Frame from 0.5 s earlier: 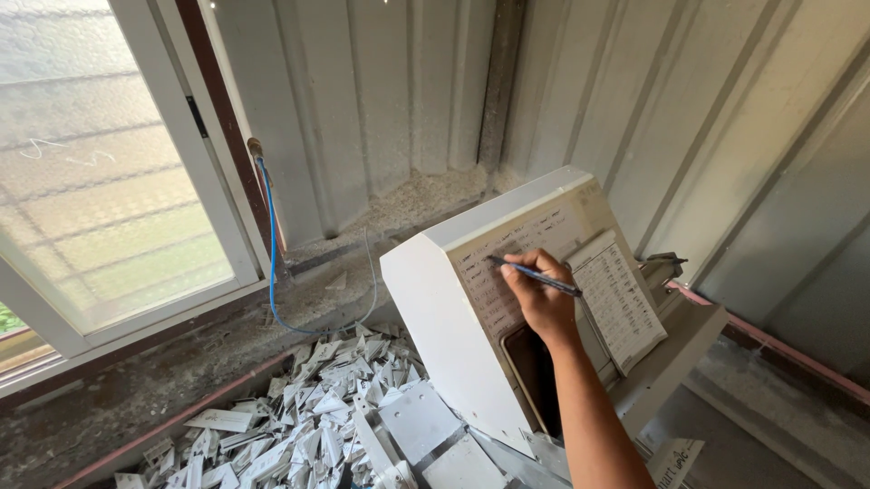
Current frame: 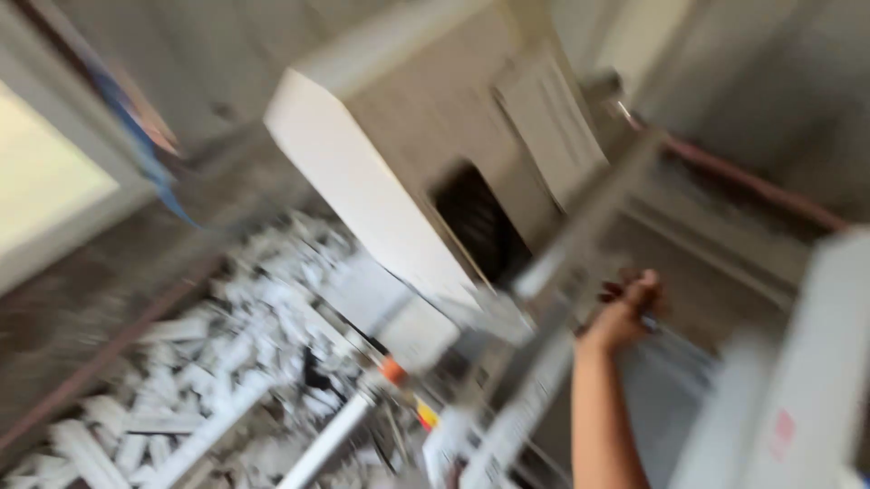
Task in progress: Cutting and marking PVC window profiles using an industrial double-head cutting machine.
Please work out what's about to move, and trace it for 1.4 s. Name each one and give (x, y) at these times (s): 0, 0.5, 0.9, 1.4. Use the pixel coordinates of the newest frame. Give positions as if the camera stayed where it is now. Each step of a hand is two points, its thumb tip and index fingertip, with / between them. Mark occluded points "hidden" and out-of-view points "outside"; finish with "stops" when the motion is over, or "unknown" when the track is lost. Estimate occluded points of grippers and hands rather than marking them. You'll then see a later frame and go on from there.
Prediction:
white printed PVC profile: (523, 407) (536, 391) (549, 369) (544, 345)
white printed PVC profile: (476, 387) (476, 387) (499, 354) (528, 333)
right hand: (647, 278)/(639, 278) (559, 392)/(554, 397) (542, 377)/(543, 376) (541, 365)/(538, 367)

